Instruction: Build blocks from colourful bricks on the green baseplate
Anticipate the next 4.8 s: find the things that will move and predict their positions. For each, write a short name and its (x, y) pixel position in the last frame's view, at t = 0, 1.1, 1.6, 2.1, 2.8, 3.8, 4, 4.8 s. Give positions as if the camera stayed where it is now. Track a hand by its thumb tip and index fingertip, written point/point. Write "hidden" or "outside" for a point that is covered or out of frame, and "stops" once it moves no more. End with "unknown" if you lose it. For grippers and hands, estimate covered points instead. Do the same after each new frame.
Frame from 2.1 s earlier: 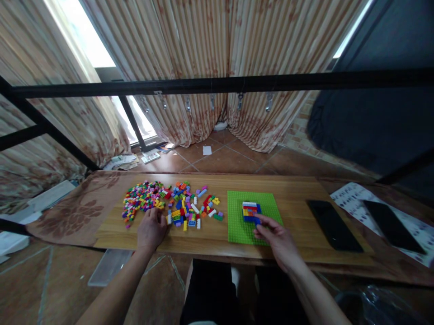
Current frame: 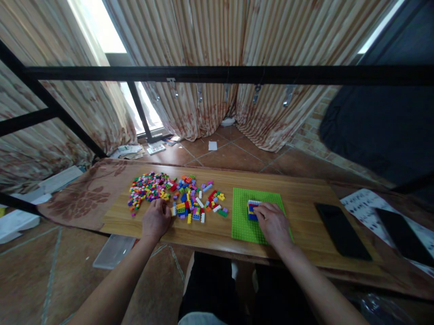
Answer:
dark green brick: (222, 213) (222, 213) (222, 213) (222, 214) (221, 220) (257, 223) (267, 218) (263, 212)
right hand: (256, 211)/(252, 215) (244, 217)/(248, 204) (246, 218)/(249, 205) (226, 221)/(225, 214) (221, 224)/(220, 219) (258, 228)/(254, 220) (268, 221)/(267, 216) (265, 216)/(265, 209)

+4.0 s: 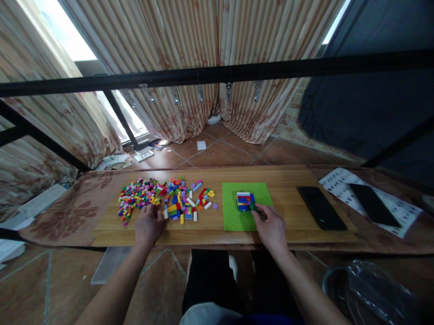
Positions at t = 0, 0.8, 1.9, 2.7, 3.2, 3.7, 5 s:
right hand: (255, 210)/(254, 206) (252, 206)/(252, 200) (250, 204)/(249, 202) (255, 220)/(250, 215) (236, 231)/(229, 224) (257, 208)/(255, 202) (258, 202)/(255, 197)

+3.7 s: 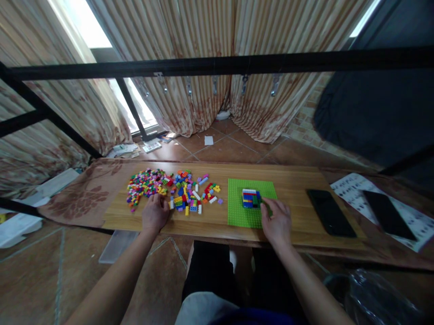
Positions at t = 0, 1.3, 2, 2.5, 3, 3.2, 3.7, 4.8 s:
small purple brick: (220, 201) (220, 201) (220, 201) (220, 203) (206, 209) hidden hidden hidden
light blue brick: (194, 209) (194, 209) (194, 209) (194, 209) (194, 209) (194, 209) (197, 207) (208, 203)
right hand: (263, 206)/(261, 200) (265, 200)/(262, 195) (215, 224)/(210, 220) (221, 205)/(218, 200) (203, 212)/(202, 206) (196, 214)/(196, 205) (197, 207)/(196, 199) (208, 203)/(205, 198)

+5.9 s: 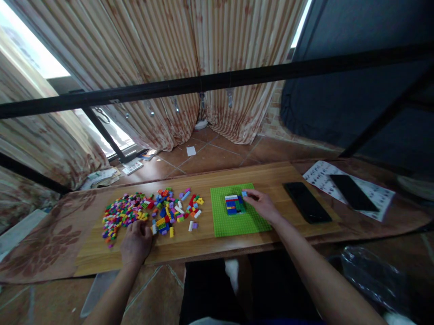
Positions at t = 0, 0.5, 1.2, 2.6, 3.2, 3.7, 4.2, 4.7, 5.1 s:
light blue brick: (244, 194) (240, 196) (240, 197) (236, 200) stops
narrow white brick: (191, 226) (191, 226) (191, 226) (191, 226) (191, 226) (191, 226) (191, 226) (190, 225) (206, 226)
right hand: (244, 197)/(242, 192) (240, 199)/(237, 194) (240, 195)/(236, 196) (247, 210)/(243, 205) (221, 246)/(216, 236) (210, 240)/(207, 232) (188, 235)/(191, 225) (188, 227)/(189, 229) (206, 228)/(203, 227)

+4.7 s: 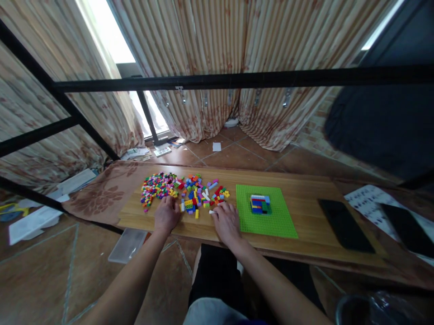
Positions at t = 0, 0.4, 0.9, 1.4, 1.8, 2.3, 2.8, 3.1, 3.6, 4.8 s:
narrow white brick: (212, 212) (229, 216) (264, 224) (255, 207) stops
right hand: (213, 212)/(213, 215) (233, 216)/(228, 216) (266, 225)/(264, 222) (259, 206)/(257, 206) (262, 205)/(260, 205) (259, 201)/(262, 198) (258, 200)/(262, 200) (260, 201)/(263, 199) (231, 212)/(226, 209) (217, 217)/(214, 215)

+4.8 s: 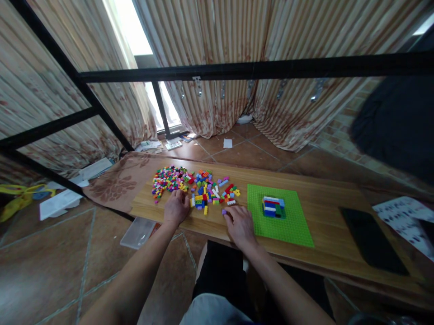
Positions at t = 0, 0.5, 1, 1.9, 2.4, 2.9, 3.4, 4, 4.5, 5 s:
narrow white brick: (231, 202) (231, 204) (229, 206) (237, 211) (246, 223) (243, 224) (269, 219) (275, 209) (272, 210) (271, 211)
right hand: (226, 215)/(224, 213) (232, 204)/(231, 203) (232, 208)/(231, 208) (241, 214)/(236, 212) (249, 225)/(245, 225) (248, 227)/(247, 229) (273, 221)/(268, 220) (276, 211)/(270, 211) (272, 211)/(267, 211) (275, 217)/(268, 211)

